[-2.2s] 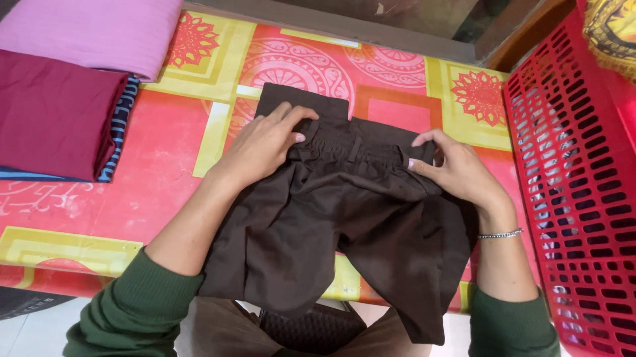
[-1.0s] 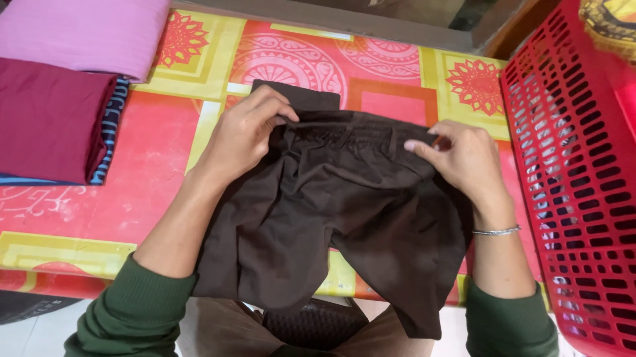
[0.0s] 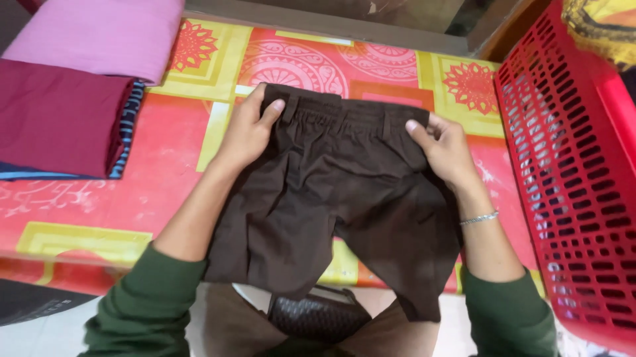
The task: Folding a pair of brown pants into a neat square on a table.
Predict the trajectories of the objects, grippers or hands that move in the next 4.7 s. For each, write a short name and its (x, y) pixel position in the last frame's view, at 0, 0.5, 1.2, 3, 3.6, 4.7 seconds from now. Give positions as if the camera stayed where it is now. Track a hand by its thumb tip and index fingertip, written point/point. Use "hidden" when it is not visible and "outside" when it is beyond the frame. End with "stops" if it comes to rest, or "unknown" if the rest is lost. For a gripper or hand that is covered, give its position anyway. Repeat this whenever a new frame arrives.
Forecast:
brown pants: (336, 190) (296, 271) (309, 300) (292, 293) (304, 298) (301, 273)
left hand: (281, 103)/(279, 96) (220, 289)/(223, 296) outside/(268, 318) outside outside (304, 329)/(309, 297)
right hand: (408, 127)/(402, 119) (458, 352)/(404, 332) (407, 235)/(395, 233) (357, 337)/(353, 322) (370, 308)/(383, 295) (332, 335)/(323, 274)

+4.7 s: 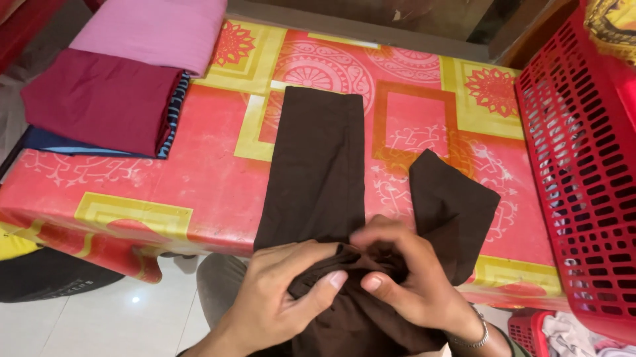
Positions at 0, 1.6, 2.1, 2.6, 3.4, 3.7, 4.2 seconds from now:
brown pants: (338, 230) (463, 124) (253, 133) (249, 126) (364, 168) (393, 172) (385, 172)
left hand: (341, 274)/(345, 249) (316, 203)/(315, 185) outside outside (361, 100)/(359, 111) (367, 136)/(358, 148) (358, 115)/(358, 121)
right hand: (365, 281)/(354, 235) (586, 104)/(594, 93) unknown

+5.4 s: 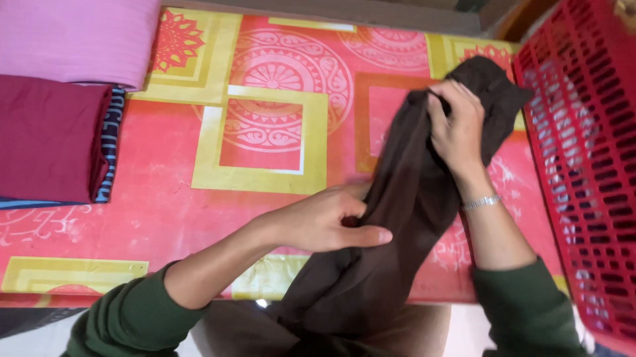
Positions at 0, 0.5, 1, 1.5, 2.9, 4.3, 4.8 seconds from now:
brown pants: (407, 203) (382, 211) (380, 192) (372, 196) (337, 196) (321, 178) (319, 184)
left hand: (391, 242)/(355, 235) (294, 270)/(299, 288) outside (263, 336)/(253, 321) (119, 269)/(90, 268) (72, 268)/(26, 252) (85, 297)/(68, 267)
right hand: (426, 91)/(424, 93) (413, 96)/(414, 102) (432, 88)/(432, 97) (436, 95)/(440, 107) (423, 107)/(419, 102) (401, 129)/(410, 96) (399, 134)/(405, 105)

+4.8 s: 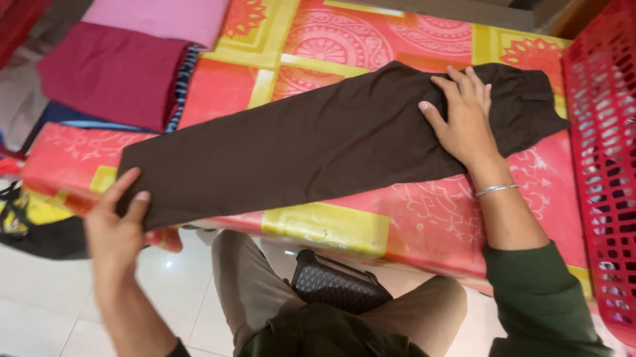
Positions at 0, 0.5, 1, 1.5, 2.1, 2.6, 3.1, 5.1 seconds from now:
brown pants: (343, 139) (340, 138) (340, 134) (341, 137) (333, 137) (337, 137) (325, 139) (320, 156)
left hand: (142, 195)/(133, 170) (230, 134)/(218, 110) (369, 72)/(359, 70) (353, 91)/(344, 81) (187, 129)/(177, 125) (115, 150)/(103, 157) (148, 212)/(141, 210) (16, 172)/(6, 175)
right hand: (425, 106)/(435, 81) (391, 120)/(391, 104) (386, 131)/(411, 79) (398, 120)/(413, 79) (411, 110)/(415, 78) (418, 112)/(420, 87) (387, 134)/(383, 117) (591, 18)/outside

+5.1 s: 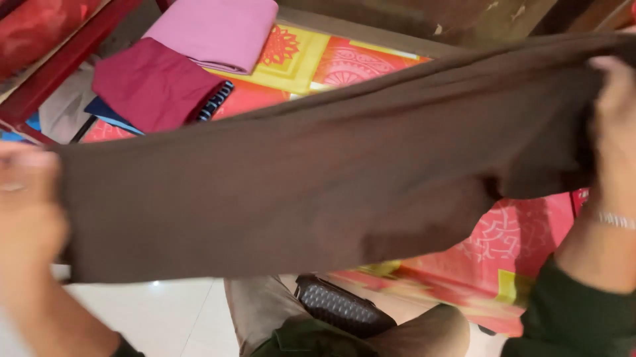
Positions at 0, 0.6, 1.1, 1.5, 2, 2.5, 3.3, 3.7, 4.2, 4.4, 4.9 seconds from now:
brown pants: (348, 164) (355, 174) (359, 176) (360, 170) (353, 169) (338, 167) (332, 172) (326, 173) (404, 149) (406, 150) (393, 151)
left hand: (74, 159)/(65, 160) (159, 178)/(151, 182) (154, 182)/(149, 185) (149, 171)/(142, 175) (145, 191)/(124, 189) (136, 191)/(140, 176) (149, 211)/(117, 172) (150, 205)/(139, 169) (315, 154)/(303, 113) (346, 169)/(334, 131) (255, 181)/(243, 194)
right hand: (580, 66)/(584, 41) (420, 122)/(407, 105) (360, 133)/(363, 123) (373, 121)/(373, 118) (367, 134)/(364, 112) (338, 185)/(340, 136) (353, 183)/(348, 135) (336, 197)/(326, 162) (365, 144)/(346, 137) (359, 155)/(347, 134) (352, 181)/(340, 157)

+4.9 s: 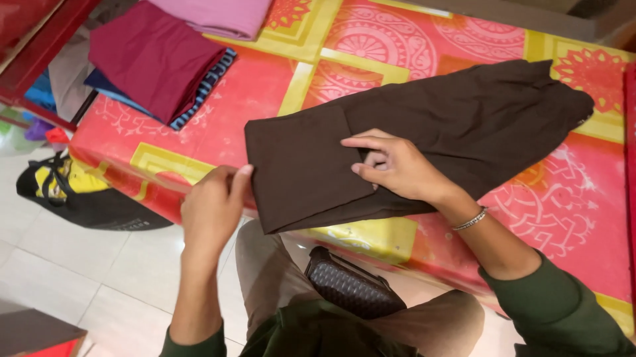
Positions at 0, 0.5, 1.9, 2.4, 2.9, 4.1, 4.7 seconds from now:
brown pants: (407, 137) (388, 155) (370, 136) (406, 132) (404, 140) (397, 138) (401, 128)
left hand: (251, 167)/(241, 179) (255, 161)/(237, 153) (358, 27)/(369, 14) (357, 83)/(360, 81) (356, 91)/(366, 72) (356, 77)/(343, 69) (342, 55)/(339, 38)
right hand: (357, 170)/(346, 142) (371, 135)/(363, 122) (410, 114)/(405, 85) (477, 101)/(474, 74) (484, 116)/(491, 76) (453, 94)/(484, 78) (475, 92)/(495, 91)

